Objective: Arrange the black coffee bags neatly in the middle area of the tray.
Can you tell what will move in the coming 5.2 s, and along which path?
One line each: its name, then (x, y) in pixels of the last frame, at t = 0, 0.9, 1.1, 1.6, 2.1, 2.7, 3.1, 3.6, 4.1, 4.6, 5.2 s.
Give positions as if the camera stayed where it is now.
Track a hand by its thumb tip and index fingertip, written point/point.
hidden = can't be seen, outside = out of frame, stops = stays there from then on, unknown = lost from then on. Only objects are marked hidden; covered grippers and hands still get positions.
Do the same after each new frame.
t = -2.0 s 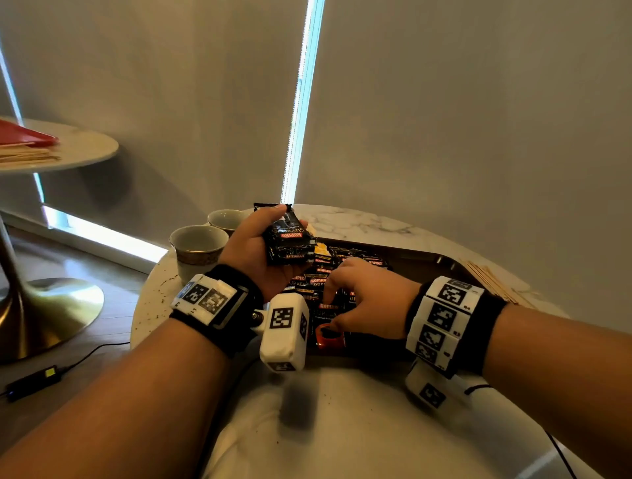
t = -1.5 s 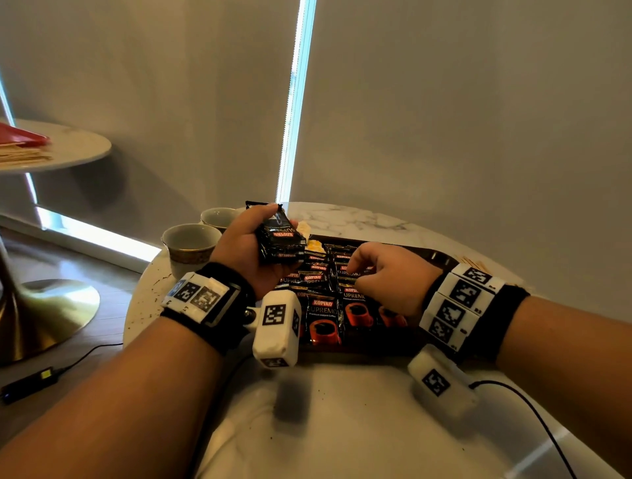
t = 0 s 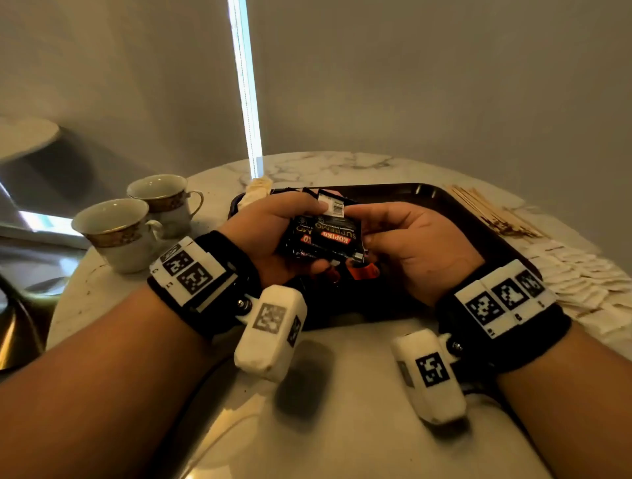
stack of black coffee bags: (322, 231) (290, 208) (245, 177) (250, 183) (253, 185) (263, 194) (279, 197) (339, 232) (338, 219) (329, 224) (287, 199)
black coffee bag: hidden (368, 194) (348, 226) (321, 268) (316, 269) (316, 274) stops
left hand: (330, 210)/(338, 217) (306, 175)/(314, 182) (246, 129)/(264, 147) (248, 135)/(264, 155) (255, 139)/(268, 158) (266, 143)/(278, 167) (272, 172)/(301, 166) (342, 199)/(361, 212) (336, 199)/(367, 217) (327, 205)/(346, 208) (287, 180)/(307, 186)
right hand: (363, 239)/(346, 213) (376, 209)/(372, 205) (365, 226)/(365, 216) (345, 265)/(337, 259) (345, 272)/(335, 263) (343, 268)/(340, 262) (347, 247)/(341, 238) (349, 277)/(352, 214) (346, 265)/(361, 216) (364, 232)/(351, 204) (379, 243)/(371, 204)

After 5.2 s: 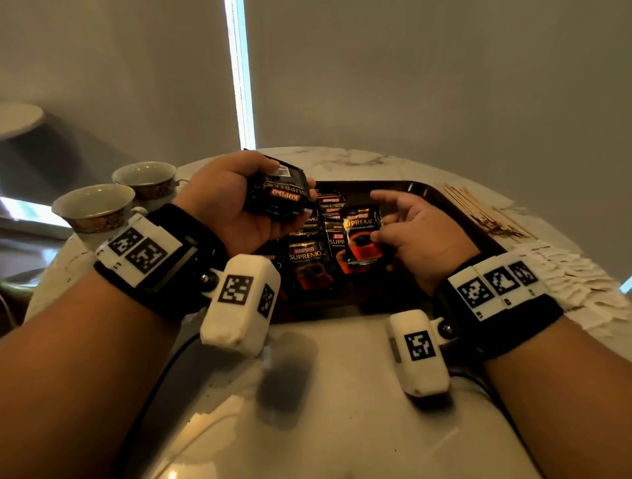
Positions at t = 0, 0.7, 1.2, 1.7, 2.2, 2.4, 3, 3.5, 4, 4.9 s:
stack of black coffee bags: (279, 190) (281, 191) (282, 192) (291, 196) (311, 209) (312, 214) (276, 198) (233, 170) (240, 174) (244, 177)
black coffee bag: (362, 233) (350, 258) stops
black coffee bag: hidden hidden hidden hidden hidden hidden (359, 191) (315, 262) (307, 271) (304, 274)
left hand: (280, 169)/(300, 177) (279, 169)/(301, 173) (281, 169)/(303, 174) (292, 180)/(312, 179) (316, 190)/(328, 179) (321, 193)/(330, 181) (295, 166)/(302, 169) (250, 138)/(245, 140) (255, 140)/(256, 152) (259, 144)/(257, 152)
right hand: (371, 237)/(364, 198) (362, 253)/(352, 228) (362, 251)/(358, 230) (365, 233)/(361, 209) (349, 227)/(331, 192) (349, 224)/(334, 196) (369, 200)/(368, 200) (333, 252)/(333, 246) (330, 262)/(326, 256) (327, 264)/(329, 254)

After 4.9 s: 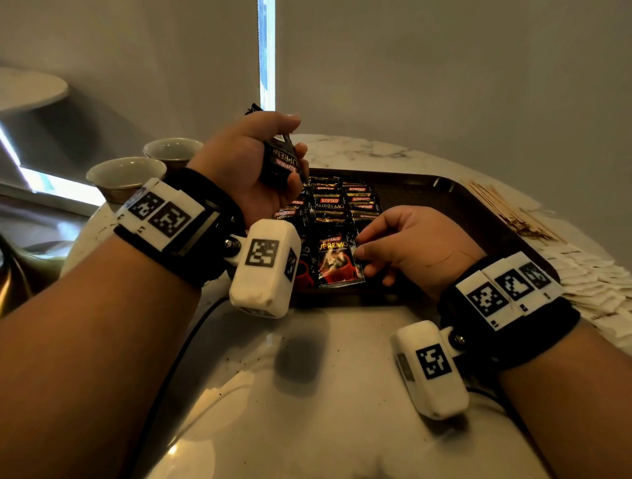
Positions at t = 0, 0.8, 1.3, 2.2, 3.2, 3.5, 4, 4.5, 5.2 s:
stack of black coffee bags: (279, 157) (338, 186) (347, 198) (333, 186) (298, 178) (291, 169) (300, 175) (332, 186) (344, 205)
black coffee bag: hidden hidden hidden (385, 223) (386, 259) (385, 261) (385, 263) (393, 268) (393, 268)
left hand: (300, 124)/(294, 133) (348, 169)/(366, 166) (355, 182)/(369, 187) (383, 185)/(380, 166) (322, 137)/(325, 143) (298, 136)/(324, 137) (299, 150)/(332, 146) (333, 169)/(347, 154) (356, 179)/(359, 176)
right hand: (356, 252)/(359, 242) (381, 217)/(381, 167) (379, 220)/(381, 174) (398, 188)/(385, 194) (396, 233)/(395, 233) (395, 238)/(395, 236) (396, 237)/(395, 233) (385, 216)/(378, 182) (380, 226)/(366, 204)

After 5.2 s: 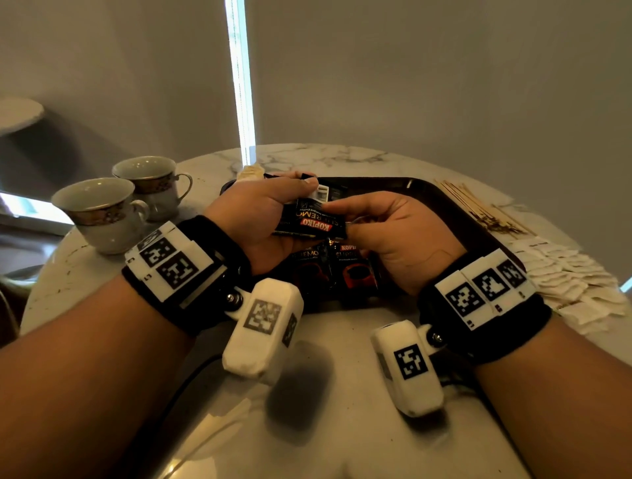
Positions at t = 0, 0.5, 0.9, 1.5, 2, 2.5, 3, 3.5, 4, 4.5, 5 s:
stack of black coffee bags: (308, 213) (282, 206) (293, 228) (292, 232) (289, 235) (247, 176) (256, 181) (260, 186) (281, 199) (304, 210) (307, 211)
black coffee bag: hidden (350, 201) (339, 226) (334, 237) (324, 228) (315, 251) (303, 261) (297, 263) (307, 268) stops
left hand: (318, 187)/(323, 184) (308, 171)/(315, 172) (336, 202)/(336, 188) (346, 191)/(338, 197) (326, 187)/(322, 189) (247, 146)/(269, 143) (256, 151)/(281, 149) (259, 155)/(285, 154) (279, 177)/(306, 162) (307, 190)/(309, 175) (311, 195)/(310, 182)
right hand: (344, 232)/(327, 211) (362, 190)/(358, 186) (348, 207)/(345, 192) (348, 197)/(344, 201) (344, 220)/(353, 198) (338, 244)/(341, 231) (329, 257)/(336, 242) (329, 249)/(333, 242) (337, 227)/(342, 222) (329, 233)/(318, 202) (331, 225)/(332, 205)

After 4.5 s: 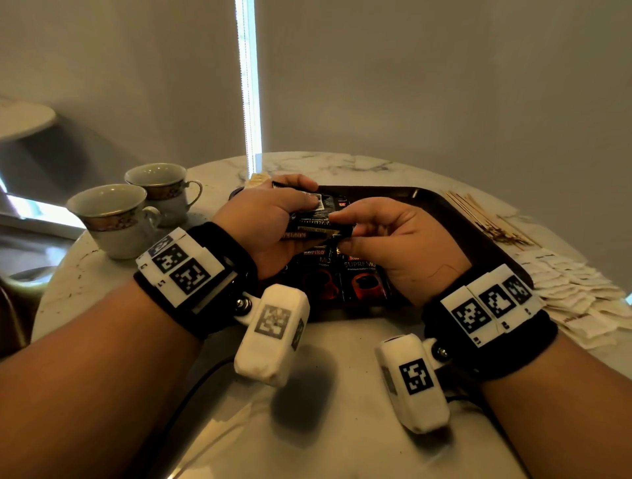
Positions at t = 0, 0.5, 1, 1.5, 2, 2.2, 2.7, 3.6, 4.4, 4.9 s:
black coffee bag: hidden hidden (365, 215) (342, 244) (351, 245) (350, 243) (375, 262) (363, 274) (369, 287) (369, 287)
black coffee bag: hidden hidden (282, 218) hidden hidden hidden (283, 207) (274, 202) (293, 199) (324, 212)
left hand: (316, 200)/(319, 185) (321, 204)/(320, 192) (315, 179)/(322, 187) (351, 213)/(344, 206) (342, 218)/(346, 209) (338, 215)/(345, 206) (289, 176)/(308, 174) (275, 168)/(301, 167) (286, 170)/(317, 160) (322, 196)/(337, 183)
right hand: (339, 243)/(329, 213) (341, 235)/(342, 215) (381, 190)/(384, 184) (356, 214)/(356, 205) (360, 215)/(356, 209) (364, 211)/(359, 207) (382, 230)/(376, 229) (371, 244)/(368, 240) (376, 214)/(373, 209) (355, 244)/(347, 206)

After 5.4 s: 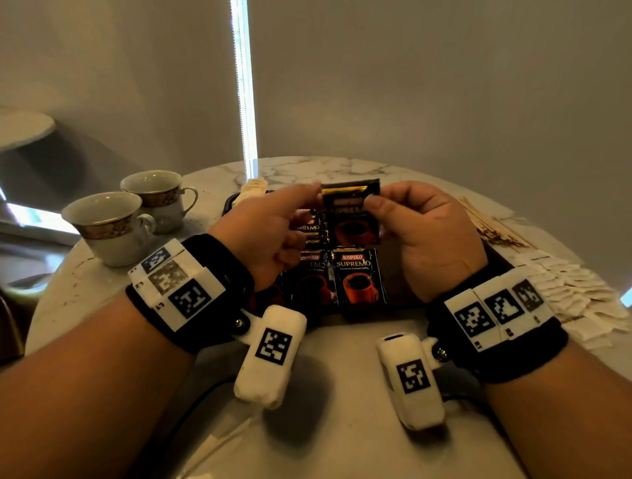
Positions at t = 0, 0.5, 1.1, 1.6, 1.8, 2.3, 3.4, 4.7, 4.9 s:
black coffee bag: (351, 212) (340, 249) (341, 252) (342, 249) (337, 248) (349, 250) (337, 276) stops
left hand: (319, 186)/(328, 198) (334, 212)/(335, 212) (343, 222)/(340, 216) (341, 226)/(334, 226) (330, 220)/(324, 227) (265, 154)/(273, 166) (260, 158)/(269, 168) (238, 151)/(246, 172) (246, 170)/(262, 189)
right hand: (365, 203)/(371, 201) (355, 216)/(350, 218) (351, 222)/(349, 216) (349, 219)/(348, 214) (349, 223)/(349, 207) (363, 226)/(365, 215) (344, 253)/(347, 236) (376, 199)/(351, 224) (376, 196)/(359, 221)

